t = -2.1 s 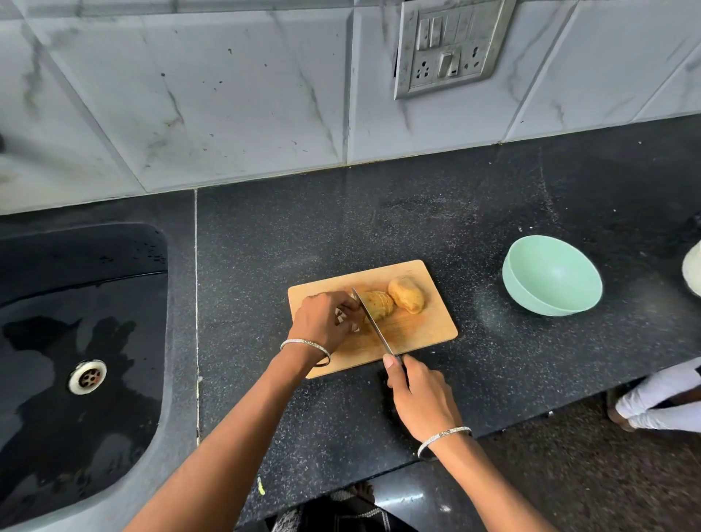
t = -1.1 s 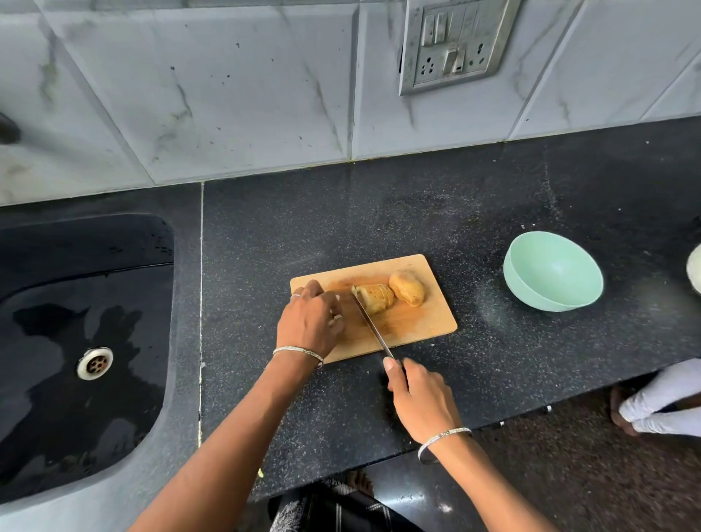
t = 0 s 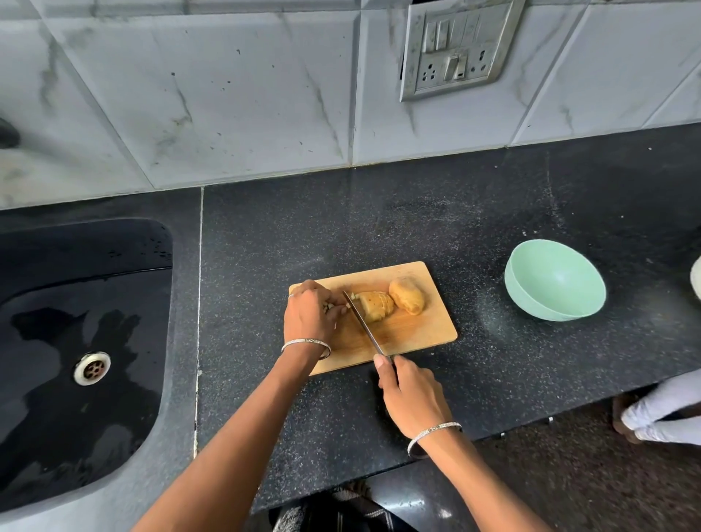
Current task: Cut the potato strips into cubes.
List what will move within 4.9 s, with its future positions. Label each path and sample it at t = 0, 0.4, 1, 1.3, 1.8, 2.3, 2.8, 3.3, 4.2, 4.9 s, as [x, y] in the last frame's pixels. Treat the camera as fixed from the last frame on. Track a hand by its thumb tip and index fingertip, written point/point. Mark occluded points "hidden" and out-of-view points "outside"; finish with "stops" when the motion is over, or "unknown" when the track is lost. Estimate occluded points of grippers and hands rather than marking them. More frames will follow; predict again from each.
kitchen knife: [370, 332] [370, 333] [369, 340] [369, 350] [390, 334] [401, 322] [400, 317] [391, 322] [386, 324] [372, 336]
left hand: [341, 308]/[343, 301] [340, 305]/[341, 301] [337, 303]/[336, 305] [332, 301]/[330, 307] [351, 308]/[352, 296] [351, 305]/[342, 302] [375, 306]/[368, 291] [372, 308]/[362, 300] [361, 317]/[354, 295] [356, 315]/[351, 300]
right hand: [378, 353]/[381, 379] [381, 352]/[386, 373] [377, 357]/[387, 370] [376, 367]/[389, 376] [398, 351]/[404, 381] [408, 341]/[409, 372] [406, 337]/[406, 366] [399, 341]/[401, 371] [394, 345]/[396, 370] [379, 356]/[381, 380]

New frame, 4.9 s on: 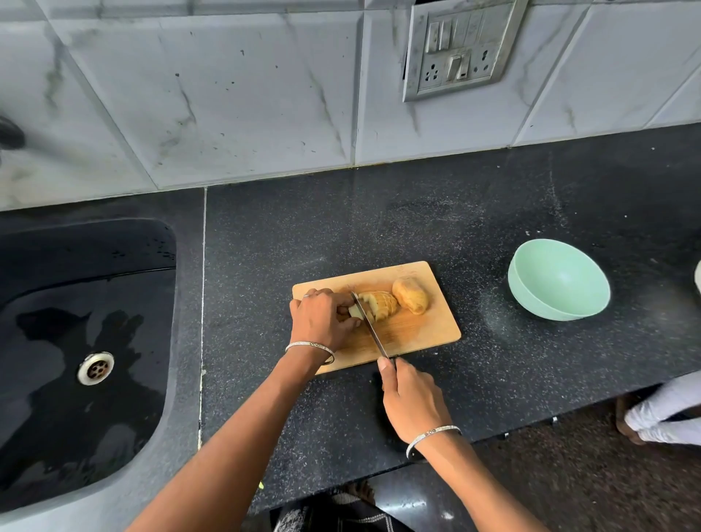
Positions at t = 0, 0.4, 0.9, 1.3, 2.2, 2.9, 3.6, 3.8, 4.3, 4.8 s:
left hand: [359, 314]/[354, 300] [357, 315]/[353, 300] [362, 319]/[352, 297] [354, 318]/[351, 305] [346, 311]/[340, 304] [343, 304]/[340, 299] [344, 310]/[346, 304] [339, 304]/[335, 301] [358, 316]/[367, 306] [342, 308]/[344, 303]
right hand: [383, 355]/[385, 379] [377, 346]/[381, 363] [392, 357]/[394, 381] [381, 353]/[382, 376] [386, 368]/[398, 379] [396, 353]/[400, 369] [384, 355]/[388, 380] [390, 349]/[391, 374] [395, 351]/[398, 374] [395, 356]/[400, 380]

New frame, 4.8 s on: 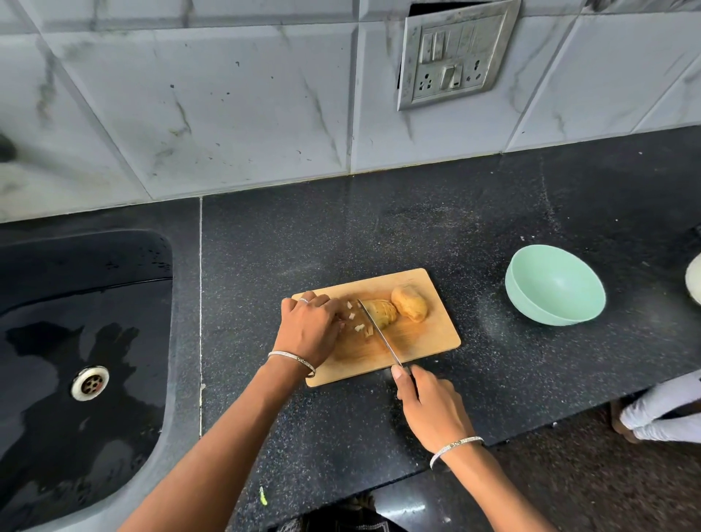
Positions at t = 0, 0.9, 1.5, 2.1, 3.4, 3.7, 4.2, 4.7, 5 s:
left hand: [342, 317]/[344, 313] [365, 329]/[362, 317] [358, 325]/[357, 323] [353, 323]/[350, 327] [363, 302]/[360, 300] [353, 306]/[351, 301] [360, 302]/[360, 299] [350, 303]/[354, 295] [349, 305]/[351, 298]
right hand: [397, 365]/[401, 389] [400, 378]/[405, 403] [397, 376]/[399, 401] [389, 371]/[392, 391] [403, 360]/[403, 399] [402, 359]/[401, 397] [398, 355]/[392, 385] [392, 355]/[389, 383] [387, 357]/[386, 381]

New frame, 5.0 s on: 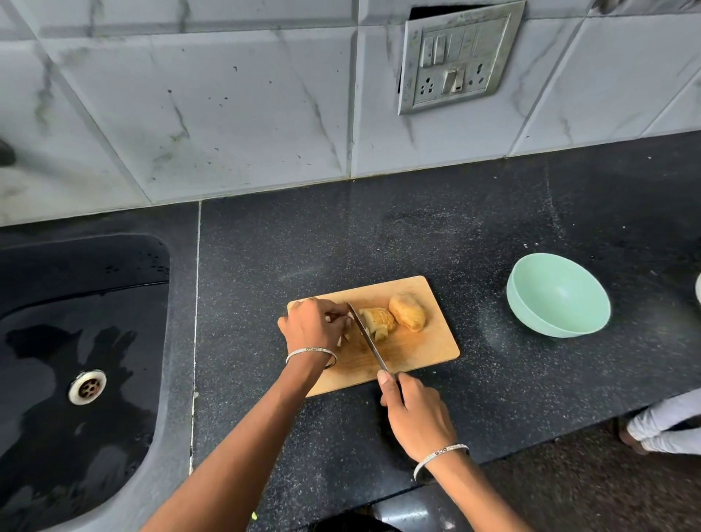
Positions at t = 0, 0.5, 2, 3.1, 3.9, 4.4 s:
kitchen knife: [373, 349] [367, 345] [376, 357] [399, 333] [398, 344] [394, 341]
left hand: [345, 313]/[347, 307] [344, 314]/[345, 310] [348, 339]/[350, 329] [354, 321]/[357, 308] [375, 327]/[369, 312] [363, 332]/[351, 310]
right hand: [382, 368]/[382, 392] [372, 361]/[375, 384] [385, 375]/[386, 401] [406, 349]/[403, 382] [407, 360]/[405, 390] [403, 356]/[400, 387]

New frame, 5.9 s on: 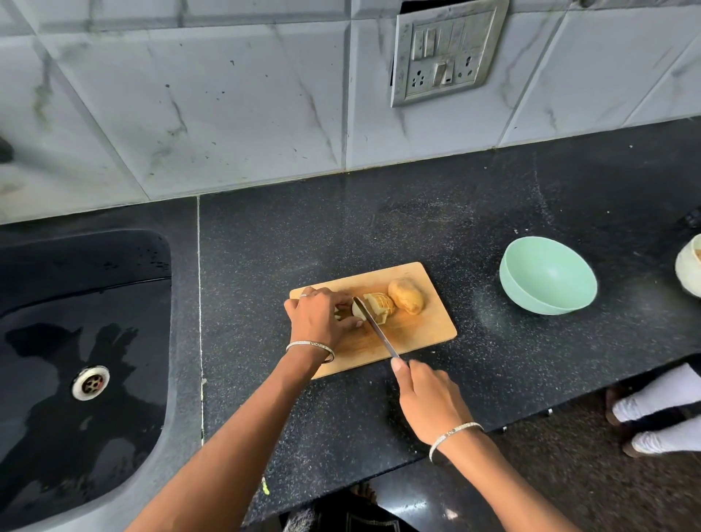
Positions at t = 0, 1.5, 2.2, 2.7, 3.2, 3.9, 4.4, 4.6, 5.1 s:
kitchen knife: [383, 338] [374, 341] [383, 328] [392, 324] [384, 334] [384, 337] [381, 331] [396, 322] [403, 323]
left hand: [364, 315]/[352, 300] [355, 313]/[348, 306] [347, 296]/[341, 296] [365, 312]/[361, 308] [362, 314]/[360, 309] [355, 317]/[353, 314] [330, 305]/[337, 292] [350, 302]/[354, 292] [381, 304]/[375, 291]
right hand: [397, 356]/[403, 385] [379, 355]/[389, 369] [393, 345]/[399, 364] [403, 343]/[405, 370] [398, 352]/[404, 381] [400, 355]/[409, 366] [390, 348]/[396, 378] [406, 337]/[409, 365] [413, 338]/[414, 368]

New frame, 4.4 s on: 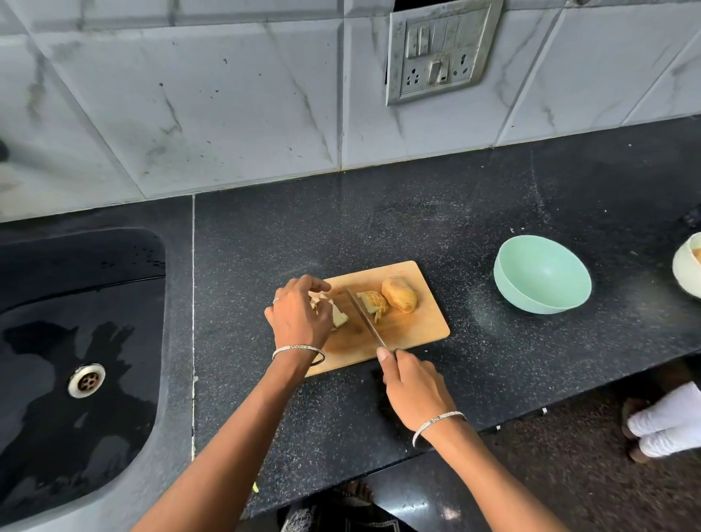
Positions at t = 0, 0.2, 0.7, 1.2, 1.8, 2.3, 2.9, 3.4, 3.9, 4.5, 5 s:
kitchen knife: [372, 329] [388, 320] [395, 322] [393, 319] [378, 325] [381, 324] [379, 325] [379, 324] [373, 326] [370, 326] [381, 344]
left hand: [322, 303]/[328, 290] [342, 300]/[346, 291] [374, 303]/[368, 290] [365, 309]/[355, 298] [364, 312]/[355, 292] [362, 311]/[352, 294] [362, 309]/[352, 292] [363, 311]/[353, 292] [357, 311]/[352, 292] stops
right hand: [380, 346]/[387, 376] [397, 335]/[400, 363] [404, 337]/[406, 367] [404, 334]/[405, 363] [387, 342]/[390, 367] [390, 342]/[392, 365] [387, 344]/[390, 366] [386, 341]/[387, 367] [380, 344]/[385, 369] [377, 343]/[380, 363] [387, 361]/[393, 384]

